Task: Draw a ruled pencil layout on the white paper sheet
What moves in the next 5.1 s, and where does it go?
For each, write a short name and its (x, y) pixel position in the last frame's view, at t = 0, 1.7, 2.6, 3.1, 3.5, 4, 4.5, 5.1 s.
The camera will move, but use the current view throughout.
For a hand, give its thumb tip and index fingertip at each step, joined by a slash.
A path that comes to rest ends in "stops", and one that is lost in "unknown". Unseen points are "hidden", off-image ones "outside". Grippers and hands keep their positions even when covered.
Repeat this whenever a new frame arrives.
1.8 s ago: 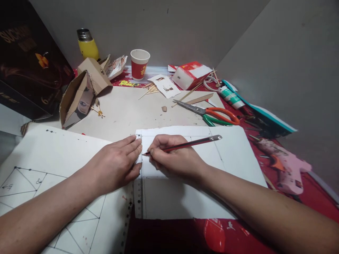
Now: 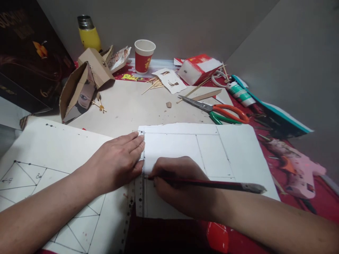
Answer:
red and black pencil: (199, 183) (191, 140) (189, 154) (190, 156) (195, 148) (287, 113) hidden outside
clear plastic ruler: (140, 171) (138, 174) (136, 174) (136, 175) (137, 174) (126, 173) (154, 116) (193, 133)
left hand: (142, 158)/(147, 144) (142, 173)/(146, 170) (136, 172)/(149, 173) (133, 174)/(145, 174) (124, 178)/(137, 179) (119, 181)/(128, 188) (141, 131)/(133, 124) (238, 139)/(200, 136)
right hand: (159, 180)/(157, 188) (157, 151)/(161, 150) (158, 160)/(157, 163) (157, 158)/(155, 162) (156, 156)/(157, 158) (182, 108)/(171, 115) outside/(318, 159) (221, 185)/(201, 168)

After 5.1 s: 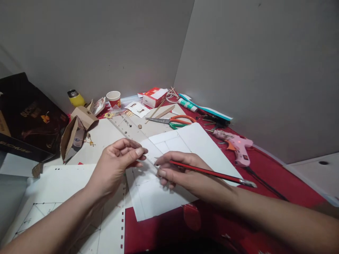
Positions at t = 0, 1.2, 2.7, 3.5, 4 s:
red and black pencil: (207, 172) (174, 185) (191, 188) (188, 185) (191, 189)
clear plastic ruler: (137, 148) (147, 151) (158, 171) (153, 175) (152, 178)
left hand: (147, 147)/(140, 149) (163, 139)/(147, 131) (142, 164)/(144, 151) (154, 192)/(156, 162) (148, 194)/(151, 161)
right hand: (156, 172)/(154, 167) (165, 190)/(167, 196) (180, 179)/(167, 167) (178, 178)/(167, 168) (178, 179)/(169, 170)

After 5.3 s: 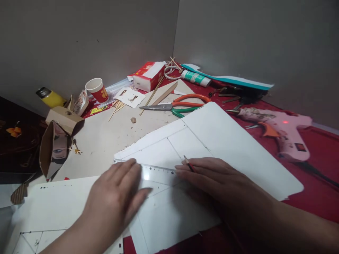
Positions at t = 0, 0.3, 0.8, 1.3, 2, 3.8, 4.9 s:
red and black pencil: (204, 187) (219, 198) (231, 198) (246, 165) (235, 157) (215, 140) (167, 141)
clear plastic ruler: (148, 175) (151, 174) (155, 187) (154, 173) (150, 168) (150, 154) (111, 158)
left hand: (147, 189)/(142, 167) (123, 177)/(123, 160) (124, 186)/(125, 190) (120, 180)/(124, 173) (119, 176)/(123, 172) (120, 172)/(115, 178) (99, 164)/(104, 159)
right hand: (193, 185)/(176, 173) (194, 180)/(180, 174) (198, 185)/(188, 182) (185, 156)/(184, 149) (184, 152)/(183, 141) (188, 139)/(181, 133) (145, 136)/(147, 133)

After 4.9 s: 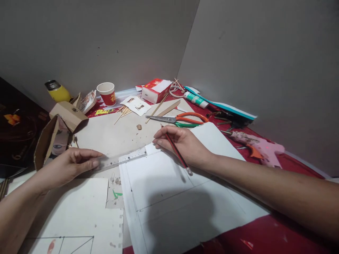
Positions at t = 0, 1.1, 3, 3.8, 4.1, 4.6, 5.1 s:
red and black pencil: (176, 149) (174, 163) (180, 152) (176, 153) (177, 153) (180, 156) (180, 155)
clear plastic ruler: (114, 160) (114, 163) (125, 186) (126, 197) (125, 197) (124, 198) (125, 200)
left hand: (102, 165)/(106, 160) (101, 163)/(106, 160) (100, 189)/(105, 182) (109, 202)/(119, 198) (108, 203)/(116, 198) (110, 204)/(116, 201) (110, 205)/(119, 201)
right hand: (155, 142)/(157, 139) (157, 149)/(150, 153) (159, 143)/(157, 143) (162, 145)/(158, 146) (162, 145)/(159, 147) (159, 146)/(157, 149) (158, 148)/(157, 149)

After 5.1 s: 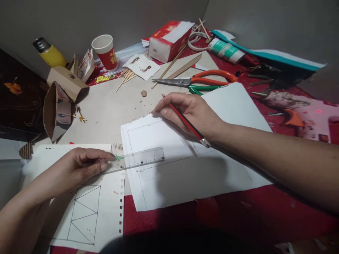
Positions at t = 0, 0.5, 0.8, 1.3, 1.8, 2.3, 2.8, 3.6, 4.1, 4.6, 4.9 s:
red and black pencil: (184, 120) (184, 120) (183, 119) (182, 118) (182, 116) (288, 73) (209, 181) (191, 189) (181, 180) (181, 184) (180, 188)
left hand: (111, 165)/(119, 162) (112, 166)/(114, 155) (121, 170)/(130, 157) (113, 170)/(134, 158) (115, 167)/(136, 156) (124, 165)/(137, 159) (119, 166)/(136, 163) (123, 166)/(126, 171) (120, 164)/(126, 166) stops
right hand: (160, 113)/(159, 114) (159, 113)/(157, 114) (160, 111)/(158, 113) (163, 111)/(159, 113) (160, 113)/(158, 114) (199, 79)/(176, 100) (159, 177)/(149, 177) (149, 173)/(145, 175) (143, 169)/(140, 172) (144, 170)/(141, 174) (144, 173)/(141, 175)

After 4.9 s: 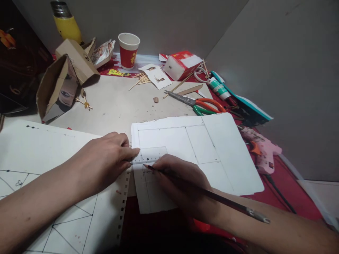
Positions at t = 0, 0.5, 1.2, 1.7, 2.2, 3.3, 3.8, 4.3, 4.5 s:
red and black pencil: (199, 190) (196, 193) (203, 193) (197, 189) (234, 193) (318, 218) hidden outside (332, 203)
clear plastic ruler: (131, 157) (130, 157) (131, 157) (131, 157) (129, 156) (146, 160) (149, 158) (144, 148) (141, 148)
left hand: (127, 160)/(132, 164) (129, 159)/(134, 163) (130, 160)/(132, 163) (130, 160)/(132, 164) (128, 158)/(141, 151) (150, 161)/(148, 152) (156, 158)/(154, 152) (150, 150)/(145, 144) (148, 145)/(143, 134)
right hand: (157, 173)/(154, 174) (156, 173)/(151, 174) (158, 178)/(158, 184) (156, 175)/(153, 176) (172, 172)/(165, 171) (256, 176)/(250, 157) (325, 193)/(252, 152) (242, 165)/(229, 156) (242, 158)/(222, 149)

